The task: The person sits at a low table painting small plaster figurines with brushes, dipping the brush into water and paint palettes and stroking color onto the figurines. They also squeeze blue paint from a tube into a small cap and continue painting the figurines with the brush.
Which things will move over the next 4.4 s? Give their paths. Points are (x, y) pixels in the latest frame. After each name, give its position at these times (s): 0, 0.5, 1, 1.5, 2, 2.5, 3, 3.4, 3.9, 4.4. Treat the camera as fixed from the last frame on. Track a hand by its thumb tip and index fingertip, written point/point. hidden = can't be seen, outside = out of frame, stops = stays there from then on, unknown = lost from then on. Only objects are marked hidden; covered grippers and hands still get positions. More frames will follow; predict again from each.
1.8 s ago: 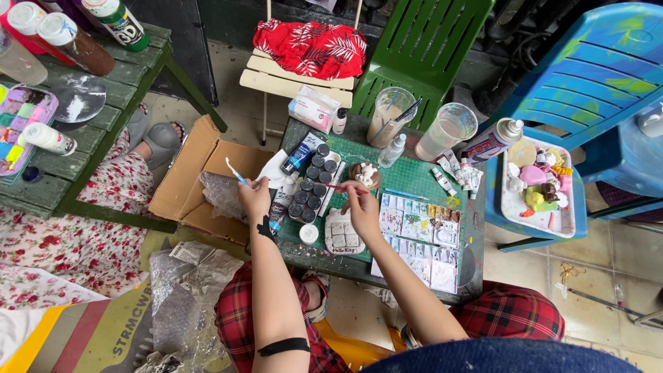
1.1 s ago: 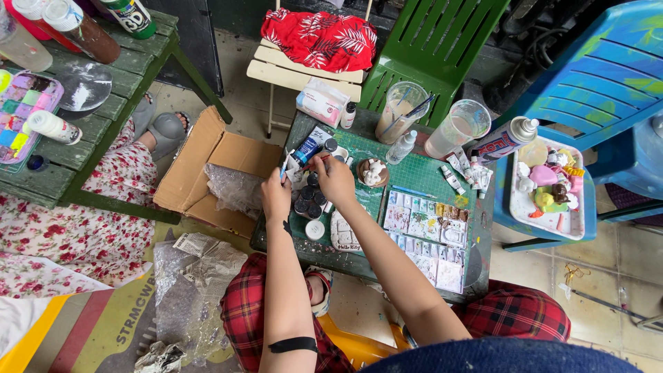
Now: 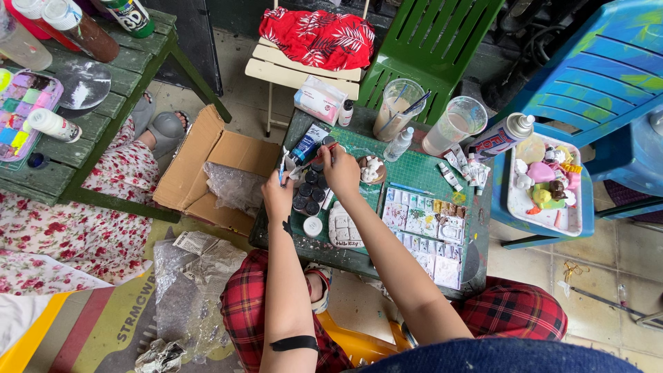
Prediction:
red paintbrush: (325, 148) (342, 150) (432, 100) (412, 104) (404, 109) (413, 113) (414, 160) (416, 194) (417, 234) (430, 255)
blue and white paintbrush: (283, 171) (271, 170) (307, 175) (311, 178) (316, 176) (238, 183) (261, 180) (251, 182) (348, 247) (373, 255)
left hand: (293, 173)/(288, 171) (284, 170)/(276, 169) (310, 180)/(326, 190) (317, 182)/(332, 192) (322, 183)/(334, 192) (252, 183)/(246, 185) (269, 183)/(266, 183) (264, 185)/(259, 187) (350, 229)/(352, 246) (377, 240)/(378, 258)
right hand: (322, 148)/(327, 155) (364, 136)/(356, 144) (443, 95)/(448, 99) (410, 83)/(422, 87) (407, 88)/(419, 89) (417, 103)/(419, 111) (301, 163)/(310, 163) (299, 156)/(309, 158) (427, 242)/(423, 240) (431, 255)/(429, 253)

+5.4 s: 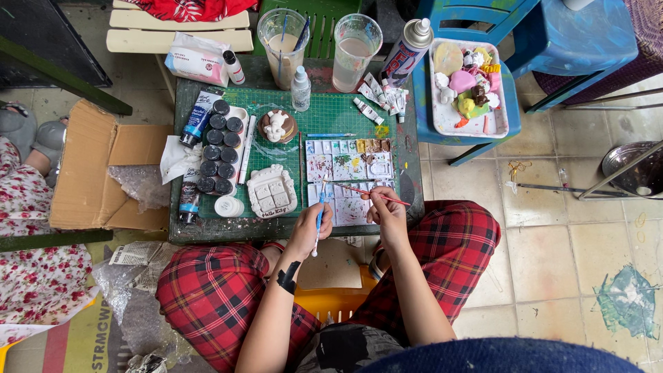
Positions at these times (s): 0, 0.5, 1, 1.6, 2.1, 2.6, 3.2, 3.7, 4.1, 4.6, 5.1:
red paintbrush: (373, 194) (372, 192) (376, 191) (366, 160) (363, 159) (364, 160) (404, 165) (388, 168) (392, 173) (391, 181) (350, 190)
blue and white paintbrush: (320, 216) (320, 216) (320, 217) (310, 209) (305, 198) (316, 185) (330, 171) (318, 169) stops
small blue paint jar: (228, 156) (228, 156) (228, 156) (228, 156) (228, 156) (228, 156) (228, 156) (228, 156) (228, 156) (282, 184) (335, 212)
black jar lid with blue inside: (228, 154) (228, 154) (228, 154) (228, 154) (228, 154) (228, 154) (228, 154) (228, 154) (228, 154) (279, 185) (329, 215)
left hand: (320, 203)/(322, 222) (320, 204)/(322, 224) (320, 204)/(322, 224) (315, 202)/(308, 213) (306, 204)/(303, 208) (299, 178)/(300, 173) (328, 173)/(326, 161) (205, 137)/(189, 135) (209, 135)/(194, 130) (230, 150)/(226, 143) (340, 224)/(325, 201)
right hand: (375, 194)/(371, 194) (376, 193)/(372, 193) (378, 190)/(374, 189) (367, 156)/(365, 159) (363, 158)/(362, 160) (361, 160)/(362, 160) (408, 163)/(408, 166) (393, 166)/(378, 164) (393, 169)/(379, 170) (388, 170)/(376, 173) (340, 185)/(339, 193)

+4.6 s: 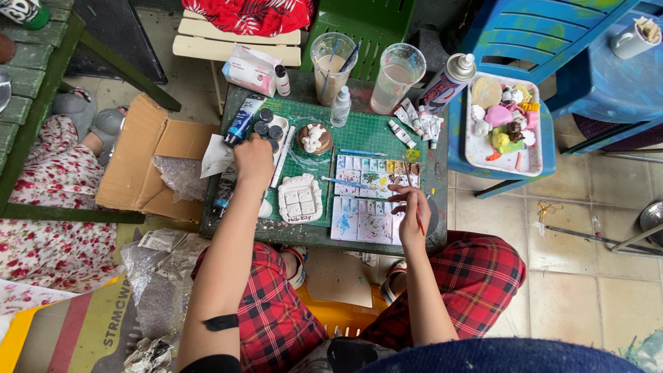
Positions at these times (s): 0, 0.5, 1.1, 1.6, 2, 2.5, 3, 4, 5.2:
red paintbrush: (414, 203) (374, 207) (385, 231) (389, 225) (398, 214) (408, 213) (401, 220) (366, 92) (387, 201)
small blue paint jar: (311, 192) (358, 225) (361, 238) (366, 233) (368, 213) (382, 216) (373, 213) (244, 167) (342, 196)
black jar lid with blue inside: (308, 192) (351, 228) (351, 237) (351, 231) (328, 197) (302, 161) stops
small clear spray bottle: (341, 107) (341, 107) (341, 107) (341, 107) (341, 107) (341, 107) (341, 107) (342, 106) (363, 203)
left hand: (263, 154)/(260, 147) (360, 238)/(348, 214) (355, 224)/(354, 241) (349, 221)/(353, 233) (324, 186)/(324, 197) (306, 166)/(294, 146) (368, 223)/(370, 200) (258, 175)/(255, 166) (346, 205)/(342, 184)
right hand: (413, 193)/(400, 193) (365, 200)/(362, 208) (362, 238)/(372, 233) (361, 231)/(380, 228) (358, 223)/(384, 218) (377, 229)/(404, 216) (377, 218)/(394, 216) (333, 116)/(350, 95) (353, 218)/(366, 210)

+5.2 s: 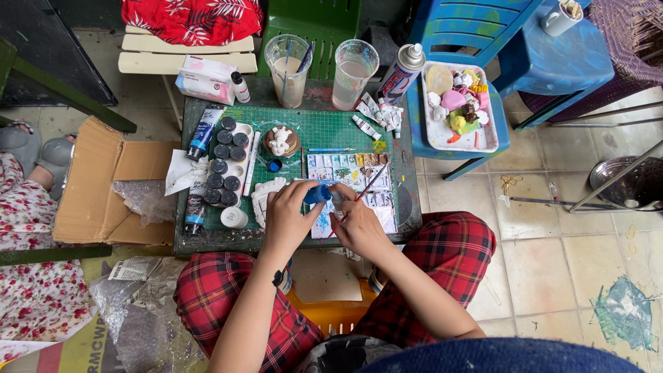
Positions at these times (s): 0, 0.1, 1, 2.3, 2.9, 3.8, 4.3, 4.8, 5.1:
red paintbrush: (363, 194) (362, 193) (356, 192) (340, 109) (381, 139) (355, 208) stops
small blue paint jar: (317, 195) (316, 196) (316, 193) (297, 186) (297, 186) (312, 190) stops
small clear spray bottle: (339, 199) (336, 201) (336, 197) (325, 113) (332, 115) stops
left hand: (323, 204)/(316, 184) (322, 203)/(317, 184) (322, 200)/(313, 187) (303, 190)/(293, 172) (300, 193)/(291, 174) (314, 199)/(310, 179) stops
right hand: (331, 215)/(343, 205) (328, 218)/(342, 210) (328, 209)/(341, 199) (314, 121)/(332, 110) (384, 127)/(371, 123) (334, 204)/(344, 201) (335, 202)/(341, 198) stops

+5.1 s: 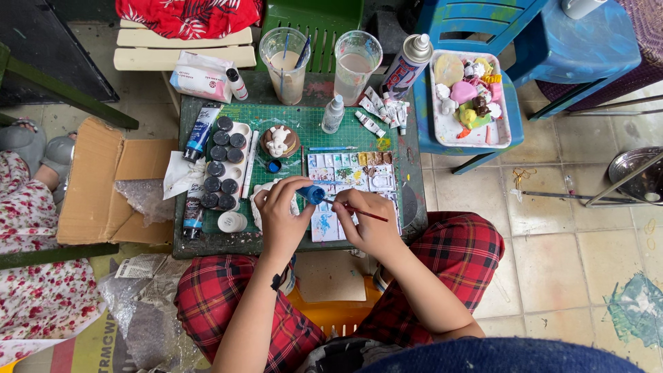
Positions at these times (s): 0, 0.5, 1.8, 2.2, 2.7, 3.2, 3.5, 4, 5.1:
red paintbrush: (356, 210) (357, 210) (387, 173) (376, 160) (363, 164) (363, 164) (383, 181) (360, 194) (358, 165)
small blue paint jar: (312, 194) (311, 194) (299, 189) (290, 186) (291, 186) (291, 186) (296, 186) (301, 188) (291, 186)
left hand: (315, 201)/(309, 183) (314, 202)/(308, 183) (308, 195)/(295, 181) (300, 191)/(286, 179) (301, 191)/(286, 178) (300, 192)/(287, 178) (303, 194)/(293, 178) (301, 196)/(298, 180) (298, 191)/(285, 177)
right hand: (335, 204)/(340, 203) (336, 204)/(340, 203) (377, 169)/(371, 173) (370, 152)/(367, 157) (355, 161)/(357, 162) (355, 161)/(357, 161) (368, 175)/(367, 177) (346, 193)/(350, 187) (348, 166)/(350, 162)

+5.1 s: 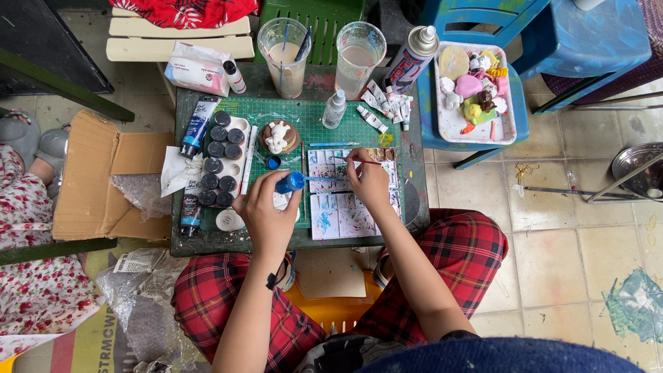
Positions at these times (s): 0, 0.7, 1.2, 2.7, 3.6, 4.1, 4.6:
red paintbrush: (359, 161) (359, 161) (358, 162) (356, 159) (354, 164) (388, 185) (353, 197)
small blue paint jar: (291, 182) (291, 182) (291, 183) (295, 183) (294, 183) (300, 185) (305, 185)
left hand: (298, 188)/(285, 174) (299, 187)/(286, 174) (299, 188)/(286, 174) (303, 189)/(290, 175) (303, 190)/(290, 175) (304, 192)/(295, 174) (305, 192)/(300, 175)
right hand: (349, 161)/(351, 158) (348, 161)/(350, 160) (346, 162)/(347, 159) (345, 161)/(347, 157) (344, 168)/(342, 163) (366, 182)/(367, 179) (333, 193)/(334, 189)

